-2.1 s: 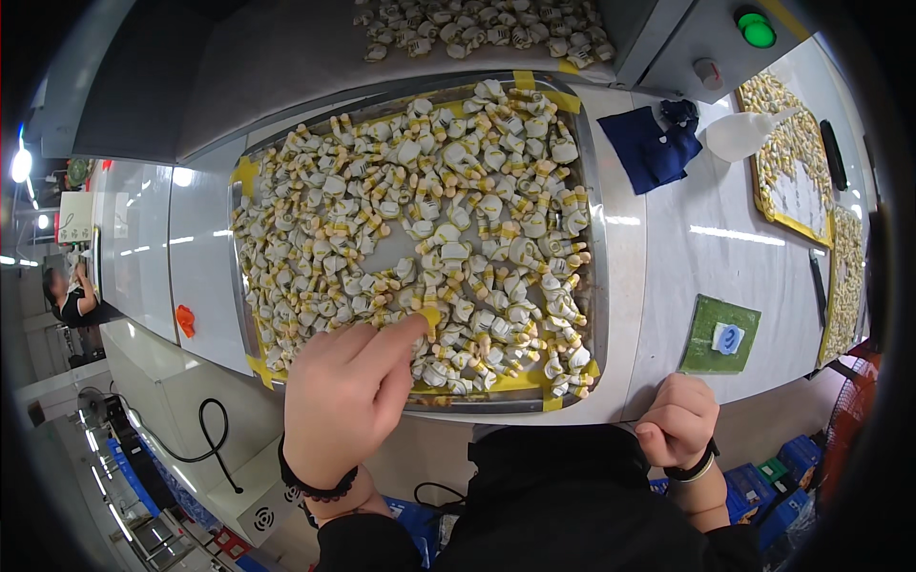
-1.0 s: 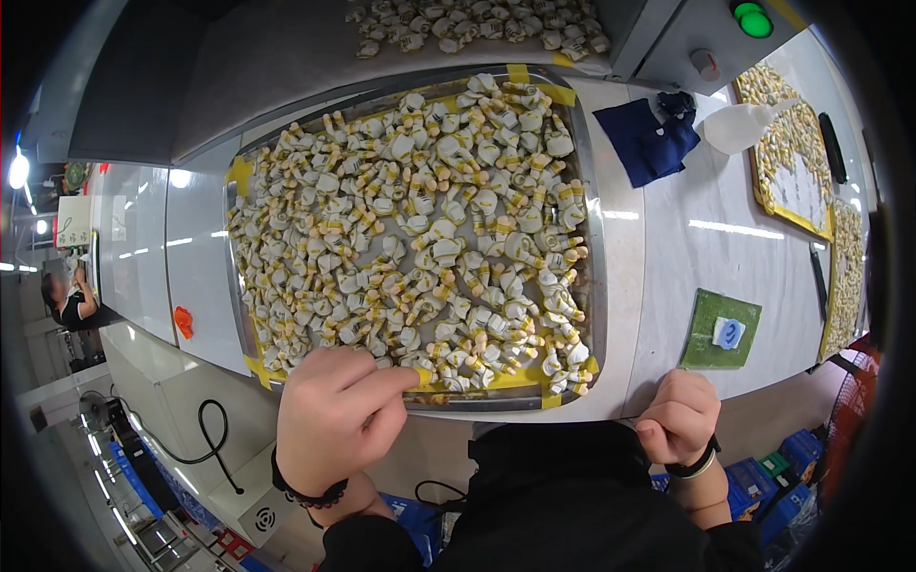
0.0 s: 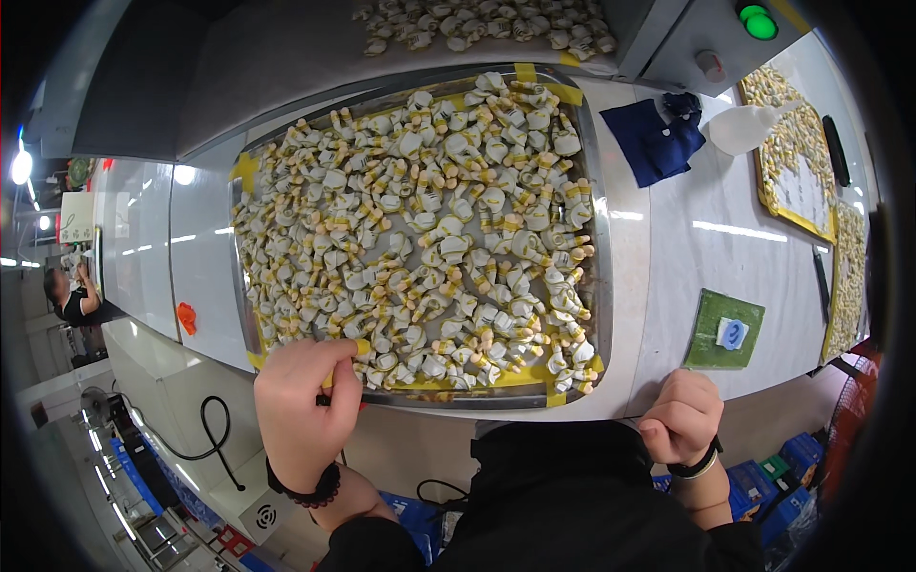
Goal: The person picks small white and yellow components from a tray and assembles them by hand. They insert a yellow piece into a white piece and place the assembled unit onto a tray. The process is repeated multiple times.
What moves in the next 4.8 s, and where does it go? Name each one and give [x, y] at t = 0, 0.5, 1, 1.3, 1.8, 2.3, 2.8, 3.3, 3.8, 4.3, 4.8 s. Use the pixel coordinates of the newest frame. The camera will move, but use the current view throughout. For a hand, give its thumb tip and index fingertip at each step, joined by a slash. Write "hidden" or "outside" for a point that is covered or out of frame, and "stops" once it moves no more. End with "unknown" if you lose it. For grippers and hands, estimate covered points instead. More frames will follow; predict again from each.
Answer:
left hand: [345, 362]/[351, 351] [351, 390]/[358, 376] [349, 394]/[353, 382] [338, 401]/[343, 389] [312, 388]/[308, 379] [320, 373]/[315, 356] [323, 370]/[316, 344] [327, 345]/[320, 315] [295, 352]/[290, 328] [295, 350]/[290, 314] [285, 271]/[299, 242]

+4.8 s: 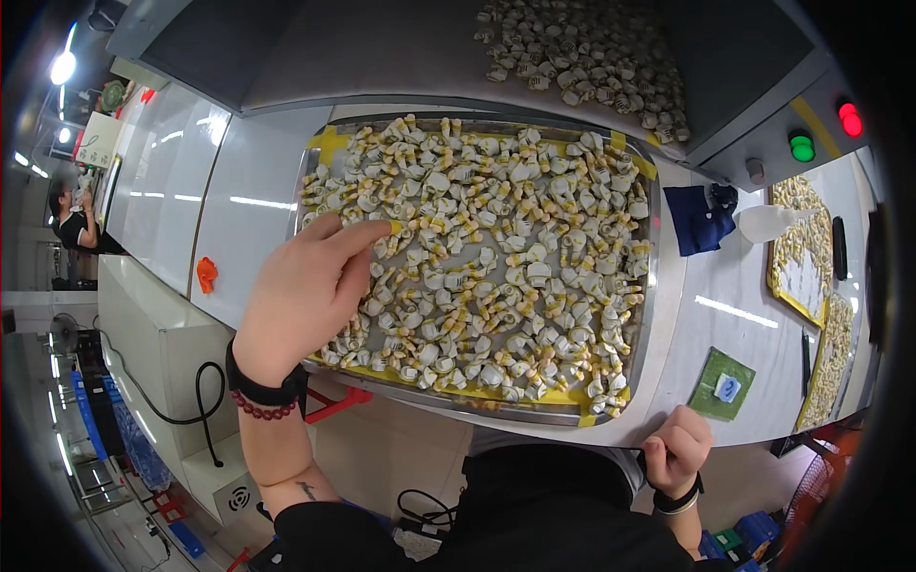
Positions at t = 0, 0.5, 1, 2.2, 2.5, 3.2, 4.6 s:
left hand: [359, 254]/[379, 230] [472, 306]/[511, 268] [489, 288]/[508, 268] [519, 294]/[541, 268] [530, 286]/[548, 265] [493, 344]/[508, 329] [513, 337]/[577, 308]
right hand: [645, 436]/[654, 445] [640, 438]/[650, 446] [630, 443]/[645, 450] [620, 455]/[640, 459] [619, 458]/[643, 461] [616, 460]/[645, 464] [634, 466]/[644, 465]

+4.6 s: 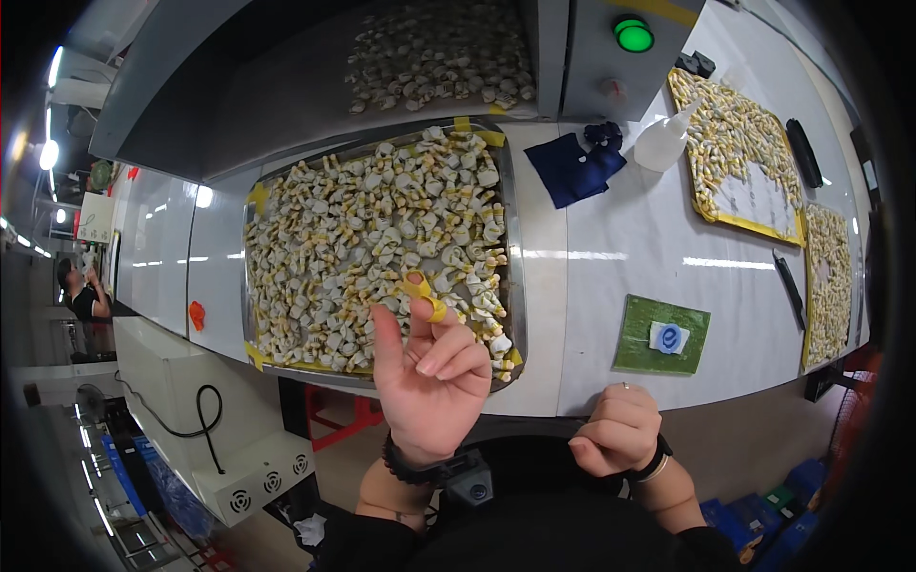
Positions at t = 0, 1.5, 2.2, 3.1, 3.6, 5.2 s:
left hand: [369, 311]/[408, 276] [365, 196]/[361, 174] [350, 195]/[337, 178] [342, 231]/[338, 215] [336, 205]/[334, 185] [300, 222]/[299, 208]

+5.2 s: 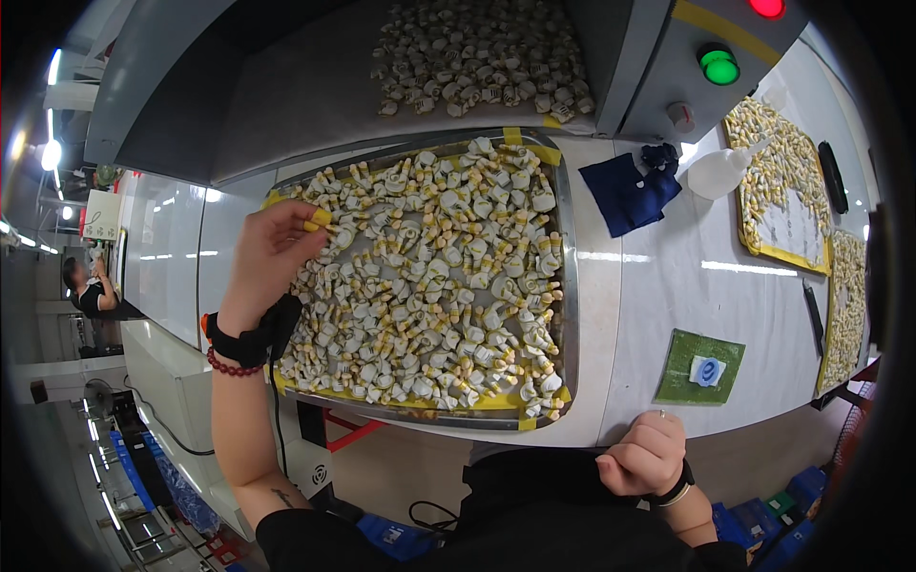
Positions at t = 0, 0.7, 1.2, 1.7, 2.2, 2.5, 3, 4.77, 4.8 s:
left hand: [323, 237]/[321, 220] [319, 230]/[315, 204] [357, 230]/[352, 215] [338, 219]/[336, 190] [326, 208]/[327, 178] [354, 196]/[355, 157] [417, 223]/[417, 194] [635, 461]/[645, 435] [641, 458]/[648, 430]

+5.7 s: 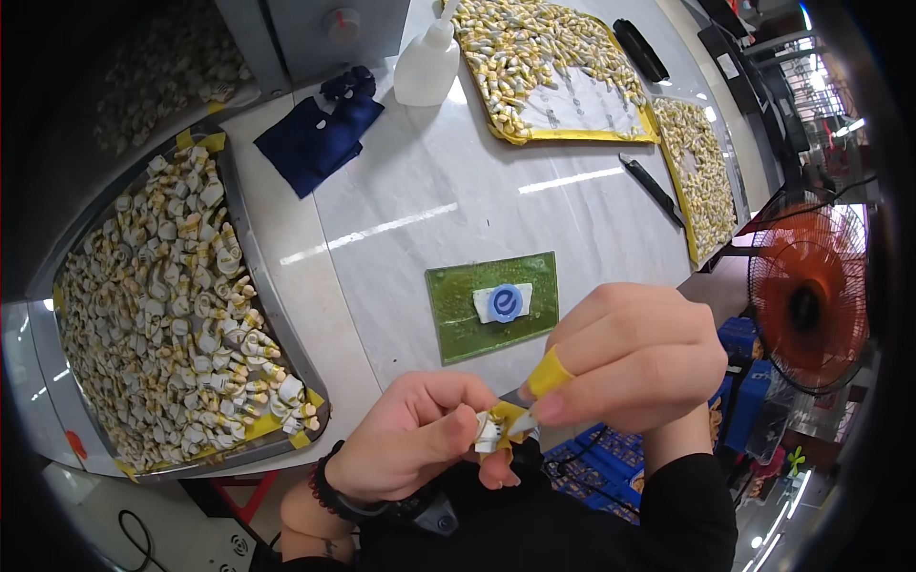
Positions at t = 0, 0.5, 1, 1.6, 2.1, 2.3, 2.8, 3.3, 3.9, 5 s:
white and yellow figurine body: [487, 432] [499, 455] [473, 432] [473, 429] [442, 433] [432, 422] [426, 425] [434, 440] [494, 460] [486, 443]
small yellow and white figurine arm: hidden hidden hidden hidden [580, 328] [544, 330] [517, 310] [505, 305] [507, 426] hidden
left hand: [455, 410]/[505, 427] [485, 427]/[511, 443] [432, 429]/[495, 413] [430, 425]/[496, 409] [407, 438]/[453, 403] [402, 436]/[449, 390] [397, 449]/[444, 393] [405, 469]/[441, 401] [498, 477]/[484, 440] [483, 483]/[465, 415]
right hand: [554, 398]/[543, 398] [535, 432]/[529, 414] [719, 168]/[721, 143] [719, 185]/[711, 168] [560, 341]/[582, 324] [538, 343]/[559, 322] [546, 332]/[538, 314] [536, 319]/[527, 308] [524, 436]/[519, 430] [522, 444]/[518, 424]

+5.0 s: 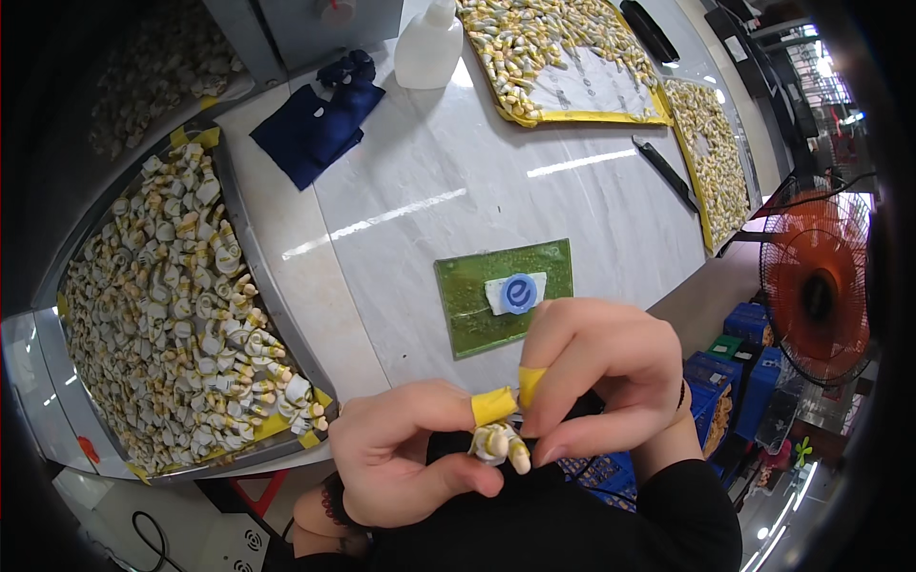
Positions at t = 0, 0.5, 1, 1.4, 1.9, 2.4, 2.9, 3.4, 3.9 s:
white and yellow figurine body: [498, 445] [518, 452] [533, 454] [530, 453] [425, 487] hidden hidden hidden hidden
white and yellow figurine body: hidden hidden hidden hidden hidden hidden hidden [473, 470] [476, 452]
small yellow and white figurine arm: hidden hidden hidden hidden hidden hidden [549, 67] [589, 242] [549, 285]
left hand: [495, 486]/[476, 414] [520, 497]/[483, 438] [533, 495]/[497, 447] [520, 491]/[497, 436] [433, 492]/[400, 459] [123, 145]/[111, 123] [467, 531]/[481, 514] [475, 499]/[490, 430] [469, 485]/[483, 411]
right hand: [535, 445]/[531, 426] [529, 461]/[528, 437] [542, 469]/[540, 446] [546, 476]/[534, 441] [558, 459]/[553, 406] [616, 367]/[639, 341] [562, 66]/[562, 55] [612, 238]/[605, 228] [582, 292]/[571, 280]

